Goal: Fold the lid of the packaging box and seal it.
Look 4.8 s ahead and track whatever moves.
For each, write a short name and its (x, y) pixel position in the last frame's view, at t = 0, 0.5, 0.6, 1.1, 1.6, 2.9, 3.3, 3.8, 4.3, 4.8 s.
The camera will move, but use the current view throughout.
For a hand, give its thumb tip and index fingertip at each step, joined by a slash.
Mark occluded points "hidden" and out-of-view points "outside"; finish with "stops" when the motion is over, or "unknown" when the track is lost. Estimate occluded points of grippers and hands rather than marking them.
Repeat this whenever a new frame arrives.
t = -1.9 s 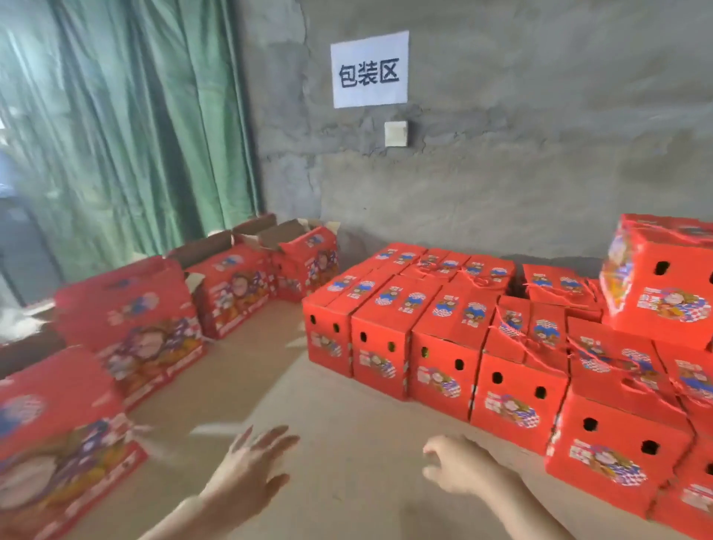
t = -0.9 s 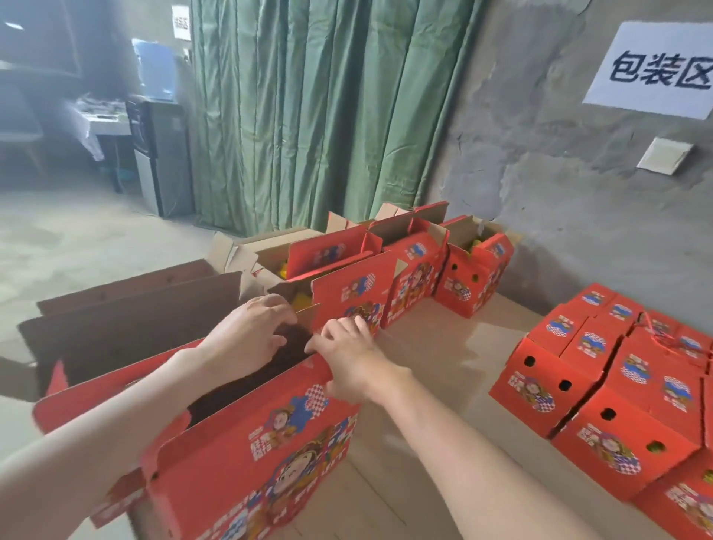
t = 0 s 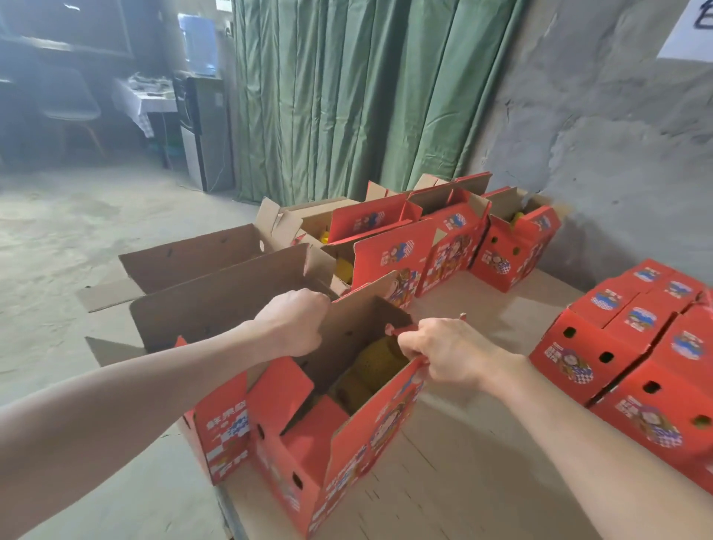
red fruit gift box with rope handle: (340, 406) (552, 512) (591, 534) (617, 539) outside stops
red fruit gift box with rope handle: (223, 356) (441, 415) (476, 429) (488, 443) (508, 451) (596, 469) stops
red fruit gift box with rope handle: (379, 267) (379, 267) (379, 267) (379, 267) (379, 267) (354, 284) (407, 332) (470, 385) (458, 387) (508, 415)
red fruit gift box with open flaps: (189, 262) (189, 262) (189, 262) (189, 262) (189, 262) (210, 281) (267, 342) (366, 350) (411, 321) (435, 335)
left hand: (308, 330)/(314, 318) (576, 419)/(580, 419) (620, 428)/(615, 416) (574, 499)/(569, 487) (663, 523)/(635, 517) (233, 284)/(232, 287) (319, 337)/(314, 346) (416, 331)/(402, 344) (456, 318)/(444, 337) (482, 347)/(469, 369)
right hand: (408, 367)/(412, 357) outside outside outside (690, 457)/(685, 474) (401, 254)/(396, 254) (483, 300)/(477, 303) (574, 373)/(557, 385) (533, 358)/(522, 361) (586, 403)/(592, 407)

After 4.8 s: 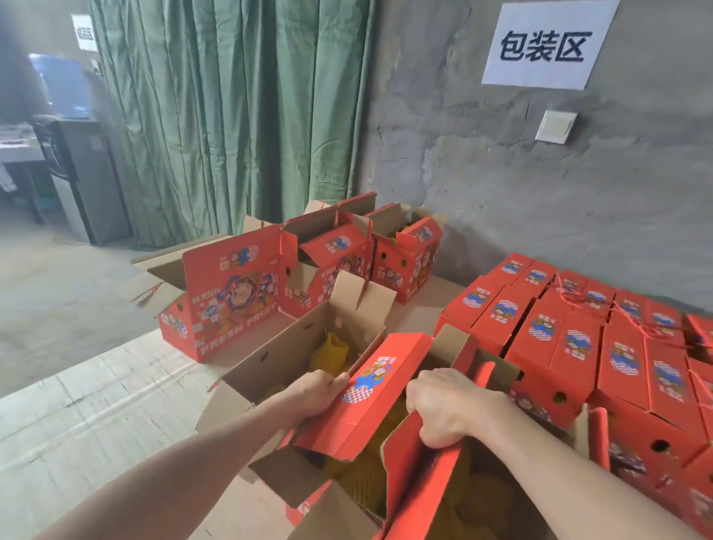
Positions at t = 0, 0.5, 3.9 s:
red fruit gift box with rope handle: (373, 445) (382, 433) (382, 433)
red fruit gift box with open flaps: (295, 373) (303, 393) (247, 360)
red fruit gift box with open flaps: (219, 295) (219, 295) (188, 312)
left hand: (350, 374)/(345, 400) (340, 411)/(334, 415) (231, 305)/(207, 319)
right hand: (430, 417)/(432, 420) (369, 383)/(350, 366) (249, 316)/(259, 309)

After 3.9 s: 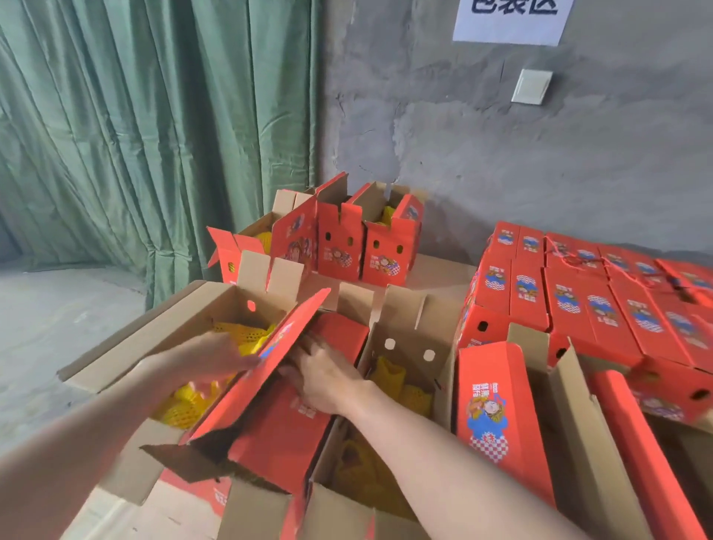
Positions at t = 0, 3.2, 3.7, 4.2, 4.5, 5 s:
red fruit gift box with rope handle: (663, 468) hidden outside outside outside outside

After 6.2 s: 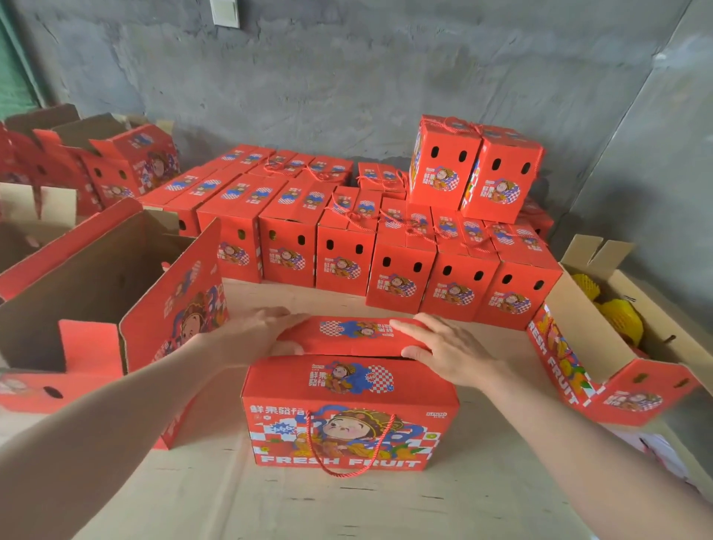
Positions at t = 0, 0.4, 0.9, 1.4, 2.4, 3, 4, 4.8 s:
red fruit gift box with rope handle: (349, 399) (350, 396) (352, 387) (359, 398) (390, 405) (383, 391) (373, 384) (476, 232)
left hand: (304, 347)/(309, 307) (302, 343)/(314, 311) (341, 360)/(345, 321) (394, 410)/(375, 355) (360, 393)/(354, 359) (348, 366)/(355, 375) (360, 372)/(347, 330) (450, 246)/(416, 178)
right hand: (402, 348)/(391, 318) (403, 353)/(390, 322) (397, 370)/(386, 333) (406, 341)/(386, 328) (392, 380)/(402, 354) (399, 375)/(395, 381) (371, 268)/(371, 270) (487, 54)/(489, 48)

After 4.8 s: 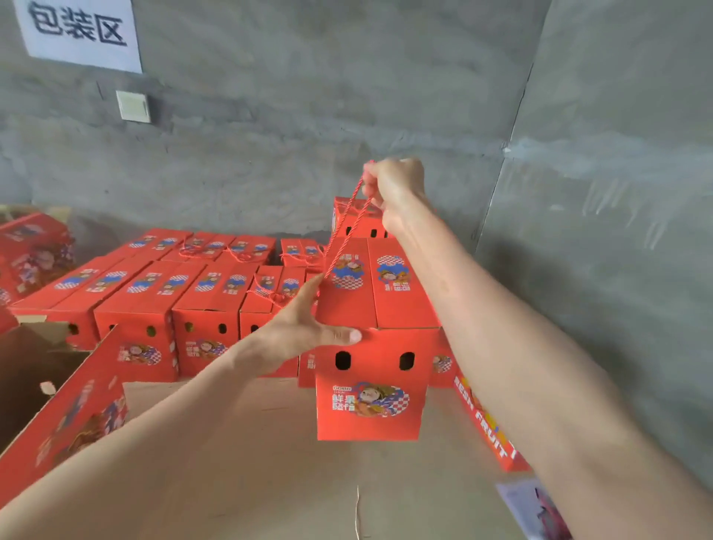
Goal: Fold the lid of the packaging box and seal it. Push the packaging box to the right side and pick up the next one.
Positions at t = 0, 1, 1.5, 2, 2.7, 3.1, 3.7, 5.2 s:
red fruit gift box with rope handle: (373, 340) (398, 274) (395, 276) (396, 278) (380, 263) (374, 259) stops
red fruit gift box with rope handle: (50, 412) (50, 412) (50, 412) (50, 412) (50, 412) (50, 412) (6, 514) (290, 505)
left hand: (359, 342)/(327, 272) (388, 291)/(377, 245) (384, 298)/(377, 256) (385, 302)/(364, 239) (367, 279)/(350, 226) (333, 279)/(338, 244) (67, 359)/(71, 344) (131, 432)/(148, 417)
right hand: (370, 176)/(369, 175) (379, 276)/(380, 252) (384, 276)/(396, 253) (407, 267)/(440, 230) (379, 273)/(381, 227) (383, 274)/(359, 240) (189, 322)/(177, 278) (312, 414)/(299, 384)

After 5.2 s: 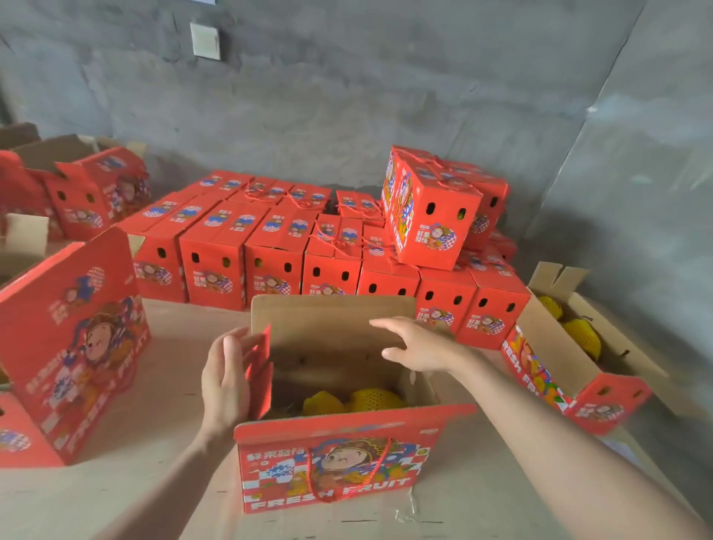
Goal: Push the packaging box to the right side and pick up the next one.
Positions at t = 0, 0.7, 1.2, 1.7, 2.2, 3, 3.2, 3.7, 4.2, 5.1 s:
red fruit gift box with rope handle: (340, 429) (345, 411) (343, 413) (346, 409) (346, 407) (345, 408) (344, 407) (344, 407) (343, 415) (345, 416)
left hand: (237, 337)/(247, 328) (280, 353)/(275, 321) (271, 354)/(277, 351) (240, 336)/(275, 360) (268, 348)/(272, 364) (291, 355)/(301, 353) (290, 361)/(296, 356) (289, 363)/(260, 317) (314, 363)/(300, 359) (326, 366)/(331, 329)
right hand: (383, 348)/(370, 321) (413, 372)/(410, 367) (435, 420)/(404, 394) (426, 371)/(434, 334) (425, 371)/(419, 371) (410, 355)/(412, 366) (403, 356)/(411, 362) (395, 363)/(436, 313) (409, 374)/(410, 361) (391, 366)/(375, 340)

